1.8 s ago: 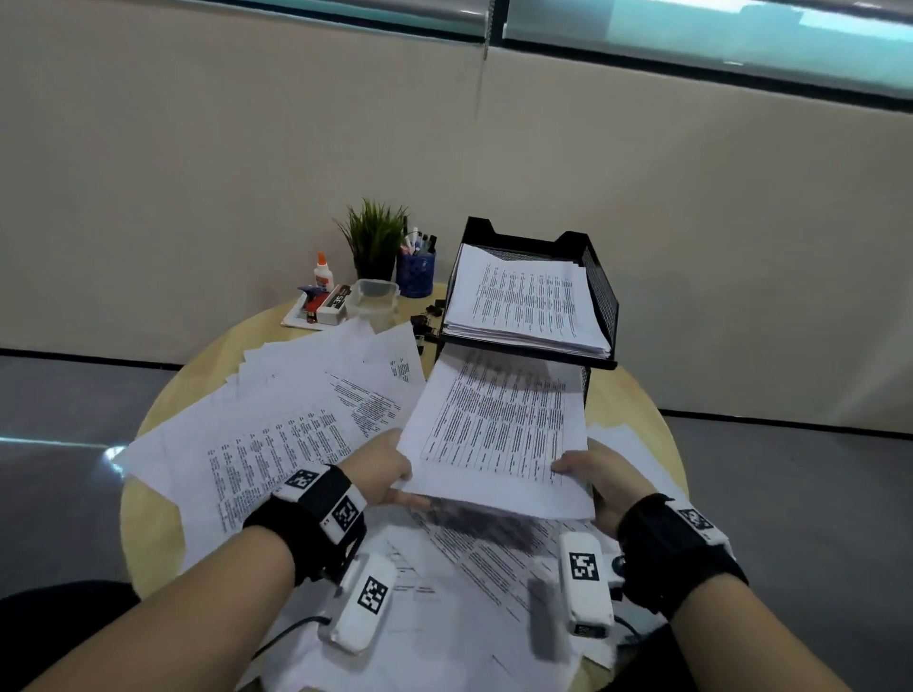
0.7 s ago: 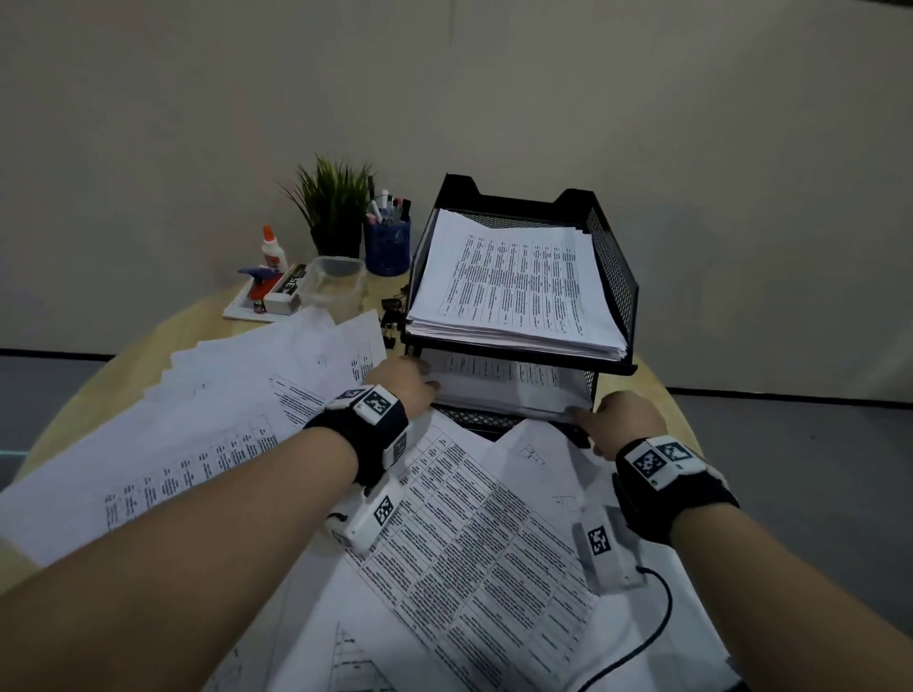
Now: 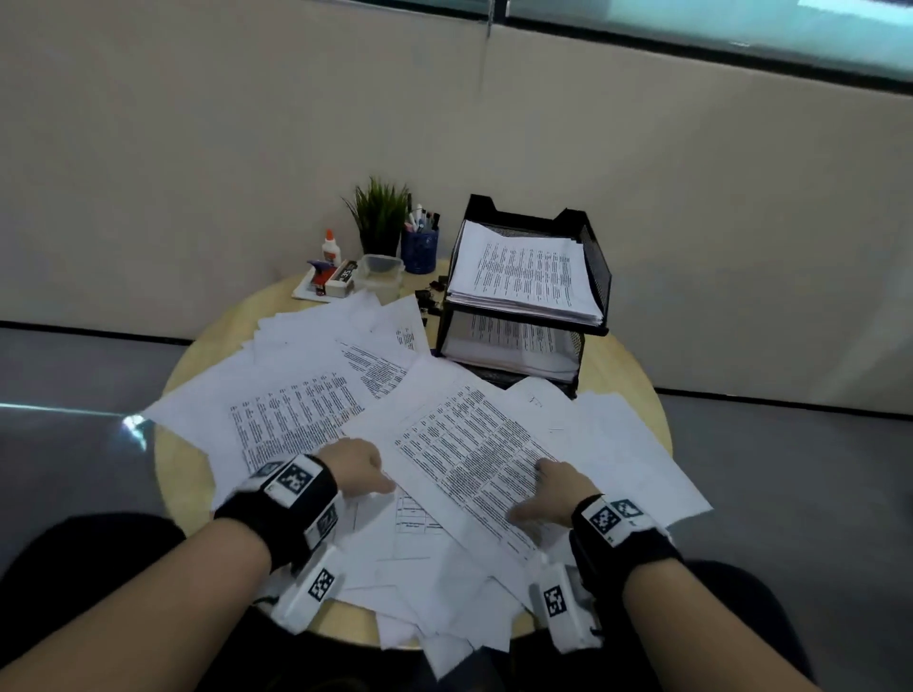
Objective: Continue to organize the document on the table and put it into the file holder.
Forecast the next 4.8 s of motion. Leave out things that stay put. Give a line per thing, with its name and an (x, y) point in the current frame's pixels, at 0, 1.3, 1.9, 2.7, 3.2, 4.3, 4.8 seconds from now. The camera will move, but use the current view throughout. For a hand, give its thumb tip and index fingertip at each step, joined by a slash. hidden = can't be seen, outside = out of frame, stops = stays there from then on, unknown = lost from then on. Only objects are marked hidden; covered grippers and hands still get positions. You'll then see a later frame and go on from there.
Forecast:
bundle of printed sheets: (464, 457) (480, 452) (445, 436) (420, 475) (338, 446) (389, 467) (389, 475)
printed sheet with table: hidden hidden hidden (490, 415) (472, 445) (398, 459) hidden
left hand: (396, 478)/(380, 465) (374, 522)/(373, 492) (394, 462)/(399, 467) (343, 468)/(322, 474) (260, 450)/(243, 461) (290, 447)/(277, 447) (267, 439)/(235, 432)
right hand: (502, 515)/(535, 487) (447, 516)/(466, 480) (413, 476)/(412, 487) (466, 456)/(468, 446) (499, 439)/(523, 406) (452, 416)/(472, 409) (423, 465)/(432, 449)

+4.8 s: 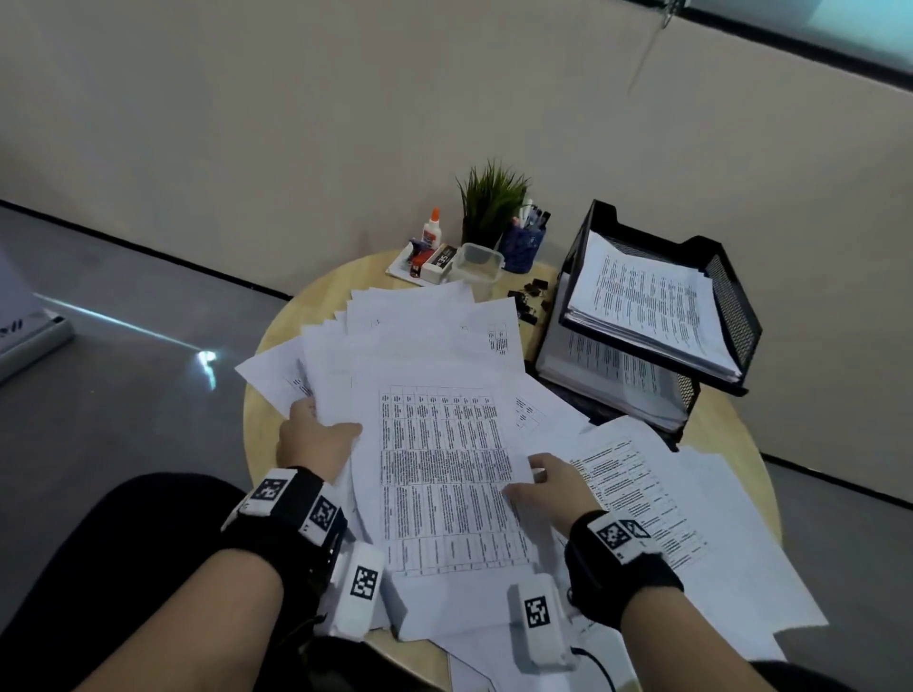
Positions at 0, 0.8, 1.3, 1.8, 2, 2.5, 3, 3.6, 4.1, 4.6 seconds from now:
bundle of printed sheets: (439, 471) (453, 463) (450, 467) (444, 458) (457, 454) (508, 470) (508, 471) (498, 460) (454, 438) (381, 355)
left hand: (354, 424)/(321, 408) (373, 436)/(376, 431) (373, 443)/(318, 423) (388, 444)/(386, 439) (381, 430)/(357, 433) (343, 428)/(321, 407) (370, 442)/(371, 434) (419, 446)/(386, 451) (380, 441)/(381, 438) (312, 388)/(306, 380)
right hand: (509, 491)/(518, 475) (557, 506)/(562, 500) (525, 476)/(552, 481) (479, 474)/(500, 466) (521, 476)/(527, 467) (572, 501)/(581, 490) (572, 507)/(583, 502) (564, 500)/(580, 471) (552, 474)/(564, 477) (593, 546)/(667, 542)

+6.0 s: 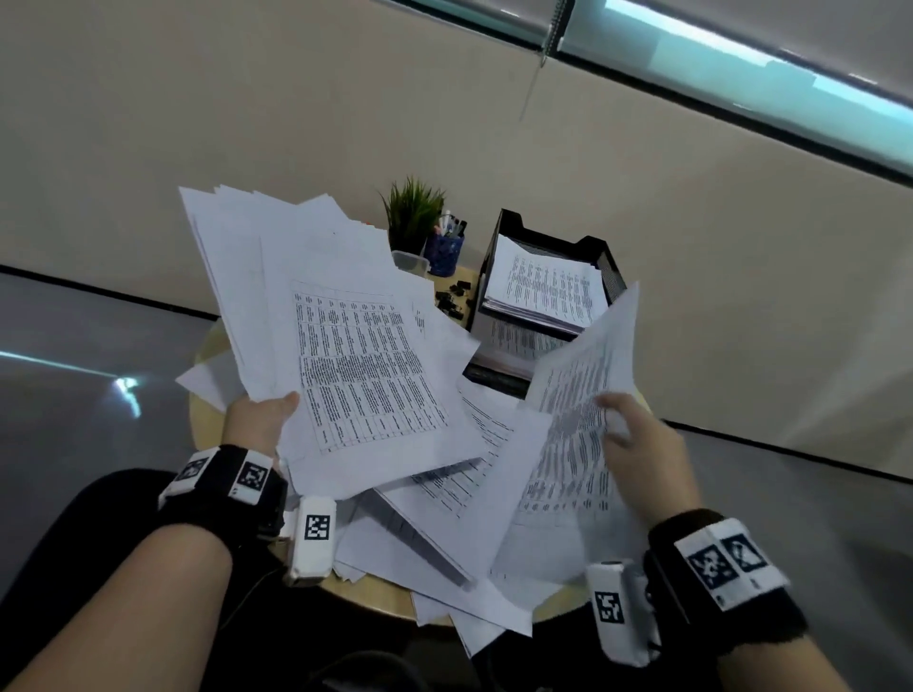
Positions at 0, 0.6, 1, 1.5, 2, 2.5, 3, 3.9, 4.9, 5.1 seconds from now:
bundle of printed sheets: (357, 364) (395, 437) (367, 445) (403, 434) (393, 397) (415, 417) (404, 430) (424, 432) (433, 443) (432, 444)
printed sheet with table: (578, 435) (558, 303) (457, 385) (409, 433) hidden hidden hidden hidden hidden hidden
printed sheet with table: hidden hidden hidden hidden (540, 438) (550, 454) (569, 406) (442, 431) hidden hidden
left hand: (295, 396)/(286, 397) (327, 444)/(306, 450) (346, 448)/(320, 453) (348, 451)/(334, 453) (343, 419)/(324, 424) (353, 456)/(339, 453) (343, 451)/(320, 454) (322, 438)/(330, 435) (339, 423)/(332, 428) (365, 427)/(347, 441)
right hand: (618, 438)/(594, 401) (608, 300)/(588, 266) (527, 381)/(522, 343) (474, 441)/(490, 417) (519, 475)/(524, 470) (545, 419)/(544, 421) (620, 345)/(614, 355) (511, 445)/(523, 452) (527, 425)/(533, 414) (520, 412)/(518, 415)

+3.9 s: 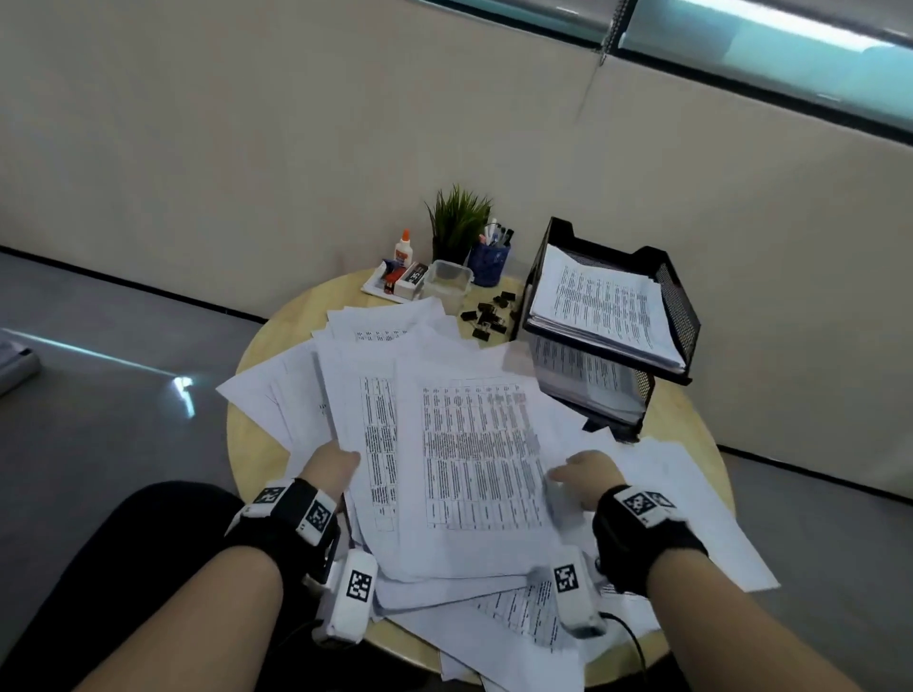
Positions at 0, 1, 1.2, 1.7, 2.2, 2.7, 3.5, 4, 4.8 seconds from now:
bundle of printed sheets: (459, 457) (468, 468) (468, 469) (464, 461) (457, 483) (458, 467) (442, 445) (446, 373) (568, 352)
printed sheet with table: hidden (572, 438) (566, 421) (533, 331) (520, 347) (493, 429) hidden hidden hidden
left hand: (354, 456)/(362, 453) (371, 442)/(364, 446) (397, 448)/(380, 458) (400, 461)/(381, 468) (381, 445)/(370, 459) (391, 446)/(371, 459) (394, 454)/(389, 445) (400, 382)/(387, 356) (536, 348)/(498, 333)
right hand: (553, 477)/(567, 486) (572, 454)/(579, 443) (564, 440)/(563, 444) (636, 322)/(619, 314) (633, 364)/(614, 369) (595, 458)/(598, 459) (514, 483)/(516, 463) (535, 417)/(529, 404) (613, 385)/(610, 355)

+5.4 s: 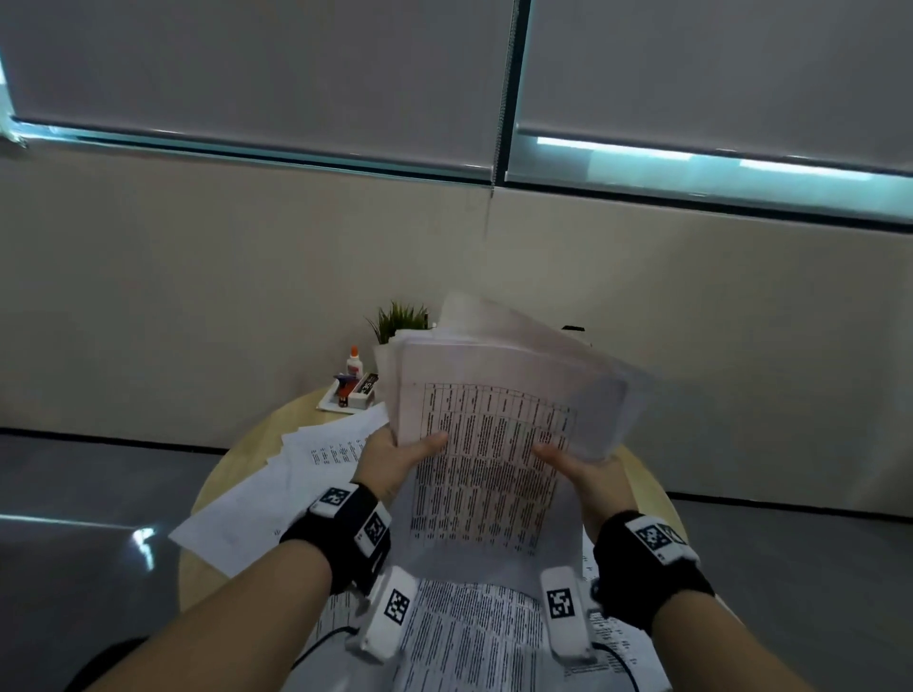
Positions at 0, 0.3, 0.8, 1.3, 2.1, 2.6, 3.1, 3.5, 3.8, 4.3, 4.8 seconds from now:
bundle of printed sheets: (492, 449) (490, 463) (495, 457) (494, 458) (487, 464) (482, 469) (484, 475) (483, 465) stops
left hand: (454, 434)/(435, 415) (435, 410)/(417, 388) (436, 332)/(438, 329) (440, 430)/(432, 410) (434, 453)/(416, 436) (410, 446)/(413, 431) (413, 438)/(421, 431) (417, 447)/(423, 449) (400, 426)/(403, 421) (413, 328)/(405, 349) (445, 439)/(429, 425)
right hand: (527, 447)/(542, 429) (543, 431)/(549, 411) (547, 442)/(543, 411) (542, 431)/(544, 409) (537, 464)/(558, 431) (567, 389)/(559, 340) (555, 389)/(555, 331) (508, 479)/(523, 453) (525, 450)/(530, 436) (528, 450)/(533, 434) (518, 463)/(520, 451)

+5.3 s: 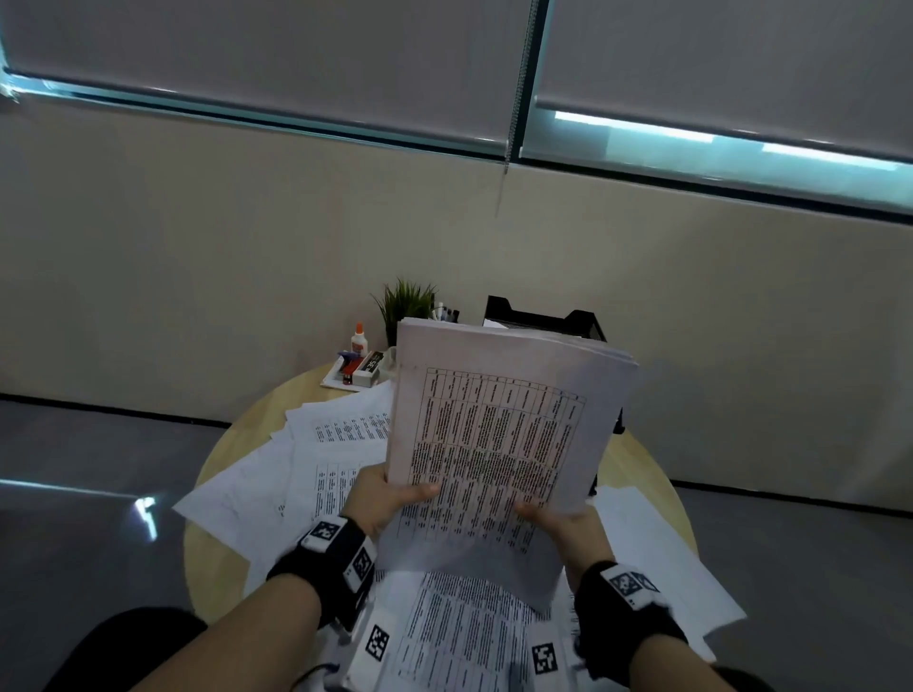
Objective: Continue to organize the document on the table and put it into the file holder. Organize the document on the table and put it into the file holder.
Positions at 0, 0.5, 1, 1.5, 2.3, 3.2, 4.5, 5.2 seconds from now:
bundle of printed sheets: (492, 449) (480, 496) (499, 537) (514, 478) (537, 441) stops
printed sheet with table: (464, 628) (464, 628) (464, 628) (464, 628) (464, 628) (515, 534) (387, 548) (371, 544)
printed sheet with text columns: hidden hidden hidden hidden (586, 607) (586, 607) (528, 595) (528, 586)
left hand: (440, 488)/(431, 472) (433, 514)/(424, 496) (422, 597)/(423, 563) (436, 526)/(452, 489) (486, 439)/(487, 419) (452, 520)/(429, 497) (297, 571)/(285, 586) (317, 572)/(267, 556)
right hand: (511, 507)/(522, 489) (520, 542)/(518, 525) (520, 567)/(550, 574) (557, 505)/(551, 491) (597, 459)/(588, 457) (546, 553)/(567, 556) (588, 597)/(662, 586) (631, 606)/(631, 589)

